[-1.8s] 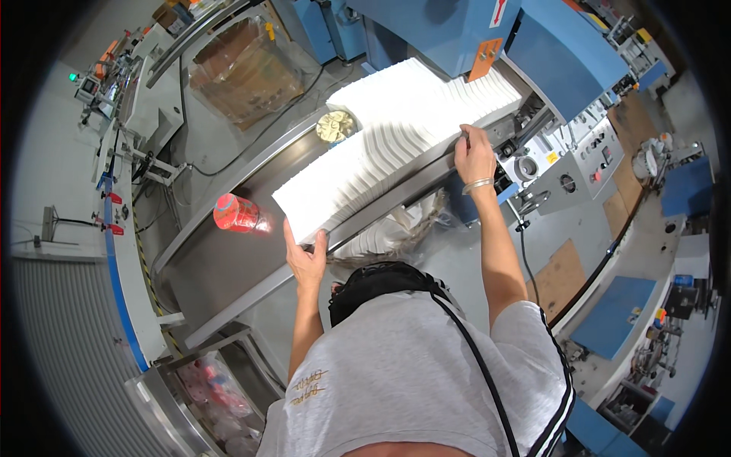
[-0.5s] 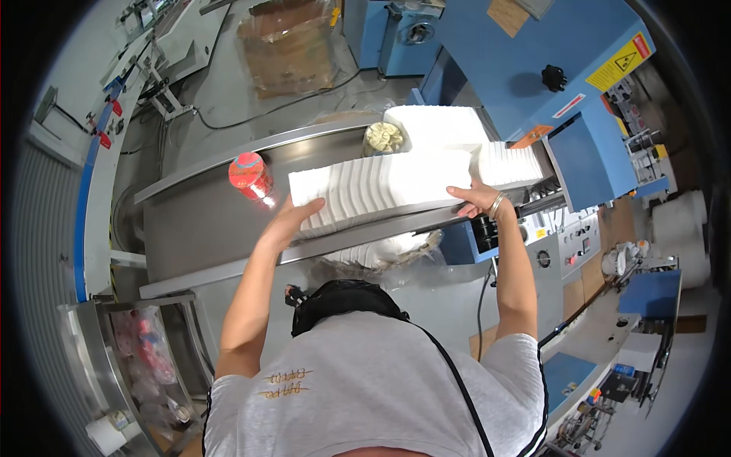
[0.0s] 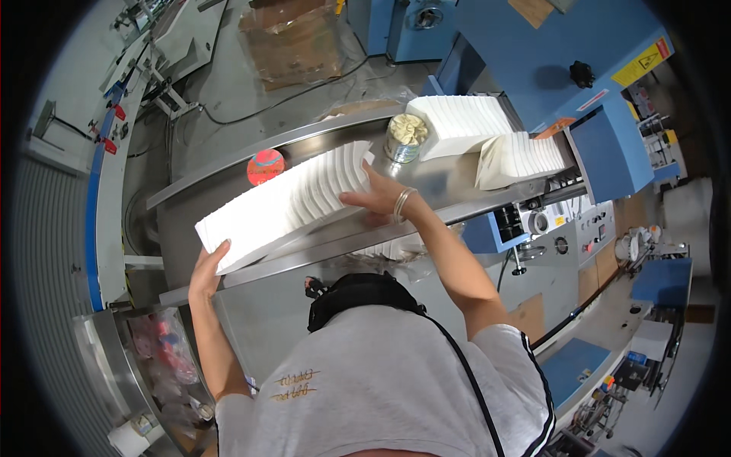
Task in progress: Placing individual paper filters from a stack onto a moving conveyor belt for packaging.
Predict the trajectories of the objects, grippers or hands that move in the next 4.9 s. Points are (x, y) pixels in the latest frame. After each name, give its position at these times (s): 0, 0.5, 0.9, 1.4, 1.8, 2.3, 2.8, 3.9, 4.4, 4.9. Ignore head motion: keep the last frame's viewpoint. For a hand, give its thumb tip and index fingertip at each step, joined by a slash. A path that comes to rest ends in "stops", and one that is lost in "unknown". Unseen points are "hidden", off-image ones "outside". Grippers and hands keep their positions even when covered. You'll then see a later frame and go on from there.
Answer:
long stack of white paper filters: (286, 206) (307, 197) (317, 187) (313, 191) (319, 186) (315, 188) (310, 196) (260, 215) (161, 240) (120, 363)
red cylindrical can: (266, 168) (266, 168) (254, 171) (414, 142) (437, 177) (457, 166) (477, 169) (477, 169) hidden hidden
left hand: (227, 243)/(223, 230) (257, 230)/(240, 216) (255, 233)/(243, 215) (251, 231)/(236, 215) (250, 229)/(235, 215) (248, 232)/(235, 218) (253, 230)/(238, 216) (217, 235)/(215, 217) (135, 288)/(130, 263) (129, 396)/(129, 389)
right hand: (346, 198)/(373, 157) (385, 162)/(420, 129) (245, 191)/(260, 153) (401, 161)/(443, 108) (428, 178)/(451, 151) (454, 160)/(476, 155) (384, 145)/(406, 149) (311, 205)/(318, 186) (208, 211)/(213, 175) (112, 332)/(111, 318)

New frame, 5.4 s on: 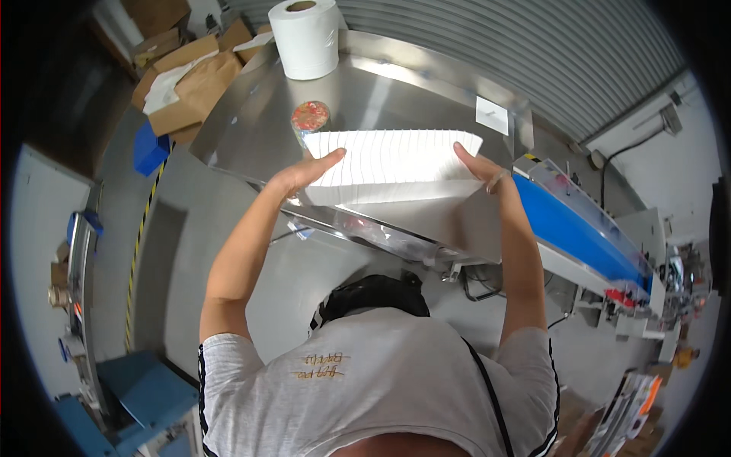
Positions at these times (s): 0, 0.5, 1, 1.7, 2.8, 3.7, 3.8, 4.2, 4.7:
long stack of white paper filters: (391, 163) (426, 171) (422, 192) (401, 177) (431, 173) (425, 169) (426, 167) (422, 167) (422, 163)
white paper filter: hidden hidden hidden hidden (498, 214) (576, 220) stops
white paper filter: hidden hidden hidden hidden hidden (583, 199) (580, 202) (541, 206) (642, 246)
left hand: (344, 150)/(332, 151) (451, 235)/(432, 247) (503, 239)/(478, 238) (495, 243)/(483, 240) (470, 227)/(482, 215) (463, 218)/(474, 208) (463, 220)/(473, 211) (455, 214)/(465, 198) (461, 215)/(470, 202)
right hand: (455, 149)/(459, 162) (412, 105)/(426, 92) (343, 157)/(325, 128) (477, 229)/(476, 196) (485, 225)/(487, 205) (519, 216)/(526, 196) (487, 223)/(485, 198) (534, 204)/(534, 209) (482, 220)/(480, 194)

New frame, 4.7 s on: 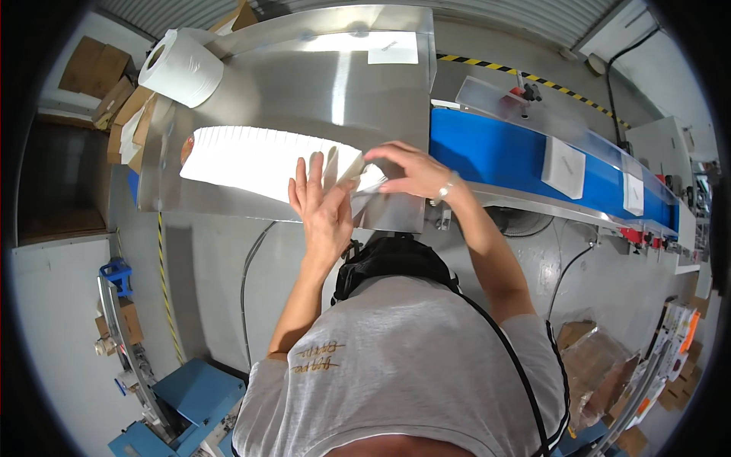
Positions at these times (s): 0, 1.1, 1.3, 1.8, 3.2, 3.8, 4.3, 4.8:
long stack of white paper filters: (270, 162) (265, 164) (267, 165) (256, 161) (252, 159) (249, 158) stops
white paper filter: (369, 183) (589, 174) (589, 174) (589, 174) hidden hidden hidden hidden
white paper filter: hidden (406, 166) (493, 147) (550, 162) (550, 162) hidden hidden hidden
white paper filter: hidden hidden hidden (323, 167) (636, 183) (636, 183) (636, 183) hidden
white paper filter: hidden hidden hidden hidden (479, 144) (576, 150) stops
white paper filter: hidden hidden hidden hidden hidden (403, 156) (518, 149) (518, 149)
white paper filter: hidden hidden hidden hidden hidden hidden (236, 158) (413, 133)
left hand: (344, 195)/(349, 178) (325, 188)/(320, 168) (322, 187)/(325, 170) (327, 187)/(322, 167) (304, 182)/(307, 166) (295, 177)/(291, 158) (297, 179)/(301, 165) (289, 169)/(286, 149)
right hand: (387, 187)/(378, 156) (416, 156)/(421, 152) (505, 140)/(517, 141) (373, 174)/(370, 153) (487, 130)/(507, 120) (428, 140)/(435, 141) (372, 161)/(367, 129) (462, 129)/(470, 135)

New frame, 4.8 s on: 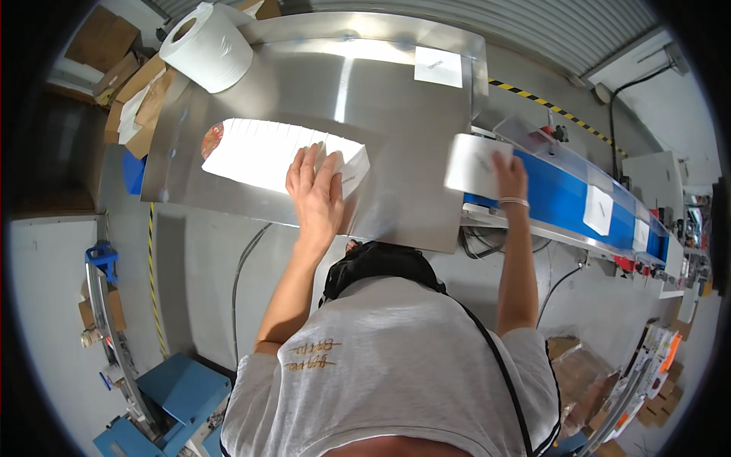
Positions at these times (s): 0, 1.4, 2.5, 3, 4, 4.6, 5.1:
long stack of white paper filters: (286, 155) (274, 155) (270, 154) (271, 153) (265, 154) stops
white paper filter: (477, 166) (650, 243) (650, 243) (650, 243) hidden hidden hidden
white paper filter: hidden (357, 169) (640, 236) stops
white paper filter: hidden hidden (334, 173) (487, 167) (578, 210) stops
white paper filter: hidden hidden hidden hidden (467, 164) (517, 187) (517, 187)
white paper filter: hidden hidden hidden hidden hidden (236, 160) (450, 160)
left hand: (334, 177)/(334, 155) (331, 179)/(336, 163) (322, 178)/(330, 164) (305, 169)/(309, 150) (293, 161)/(294, 142) (298, 168)/(303, 154) (283, 162)/(287, 144)
right hand: (494, 156)/(499, 162) (382, 174)/(378, 145) (369, 174)/(362, 145) (505, 160)/(511, 164) (484, 151)/(492, 158) (332, 163)/(324, 137) (475, 153)/(480, 149)

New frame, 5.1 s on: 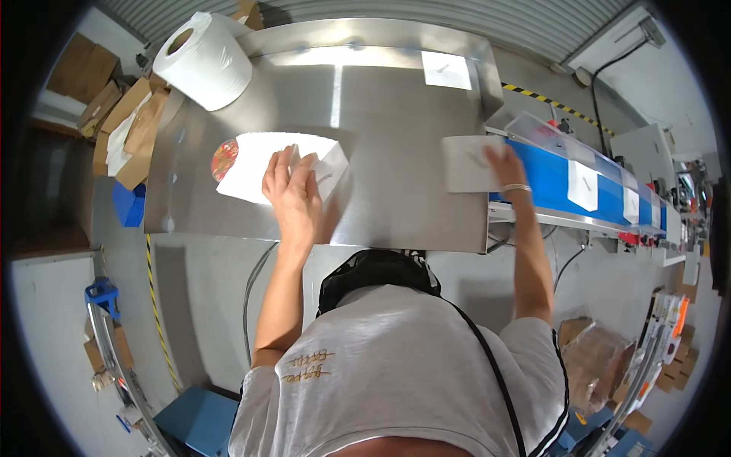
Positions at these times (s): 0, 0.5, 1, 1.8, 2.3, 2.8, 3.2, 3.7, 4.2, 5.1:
long stack of white paper filters: (282, 168) (272, 166) (278, 165) (273, 165) (261, 165) (268, 164) (268, 164) (262, 156) (268, 165) (266, 160)
white paper filter: (474, 163) (638, 199) (638, 199) (638, 199) (638, 199) (638, 199) hidden hidden hidden hidden
white paper filter: hidden (338, 170) (494, 158) (593, 181) (593, 181) (593, 181) (593, 181) (593, 181) hidden hidden
white paper filter: hidden hidden hidden (400, 156) (568, 175) (568, 175) (568, 175) (568, 175) (568, 175) hidden
white paper filter: hidden hidden hidden hidden (283, 158) (364, 168) (519, 161) (659, 217) stops
white paper filter: hidden hidden hidden hidden hidden hidden hidden (294, 161) (508, 160) (622, 200)
left hand: (308, 177)/(312, 158) (317, 179)/(322, 164) (296, 175)/(298, 157) (287, 174)/(283, 153) (289, 176)/(293, 160) (276, 170)/(272, 152) (277, 173)/(278, 157) (287, 169)/(278, 152) (266, 177)/(264, 159) (259, 167)/(240, 149)
right hand: (489, 153)/(492, 149) (362, 172)/(353, 145) (501, 153)/(510, 145) (420, 148)/(421, 143) (437, 144)/(440, 120) (381, 153)/(380, 144) (516, 148)/(538, 137) (316, 169)/(312, 147) (520, 160)/(527, 149) (358, 144)/(363, 141)

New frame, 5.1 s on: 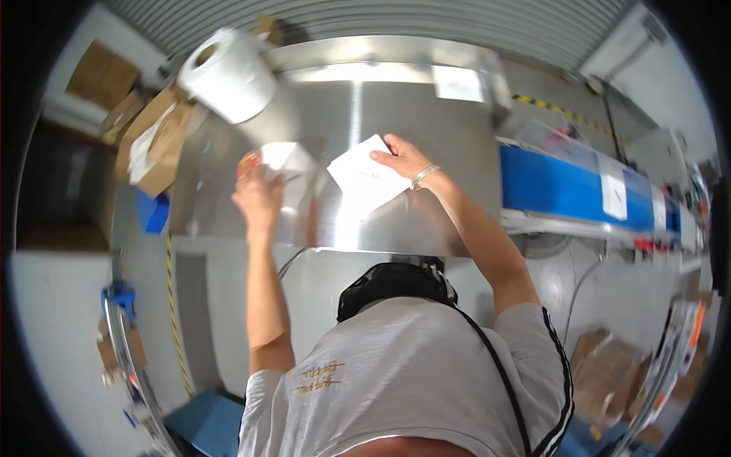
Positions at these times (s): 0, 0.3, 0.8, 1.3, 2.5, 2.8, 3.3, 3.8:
long stack of white paper filters: (286, 171) (353, 172) (458, 198) (443, 190) hidden hidden hidden hidden
white paper filter: (368, 174) (491, 178) (566, 183) (672, 217) (672, 217) (672, 217) (672, 217) hidden
white paper filter: hidden hidden hidden (476, 196) (656, 218) stops
white paper filter: hidden hidden hidden hidden (524, 200) (552, 188) (585, 181) (585, 181)
left hand: (278, 178)/(260, 161) (342, 182)/(330, 171) (442, 209)/(451, 187) (441, 211)/(449, 193) (515, 196)/(517, 183) (510, 202)/(505, 179) (466, 215)/(466, 208) (480, 221)/(482, 220)
right hand: (372, 156)/(377, 153) (511, 164)/(512, 165) (568, 176)/(580, 166) (479, 201)/(477, 177) (527, 206)/(527, 183) (564, 180)/(560, 180) (583, 245)/(577, 246) (410, 295)/(411, 290)

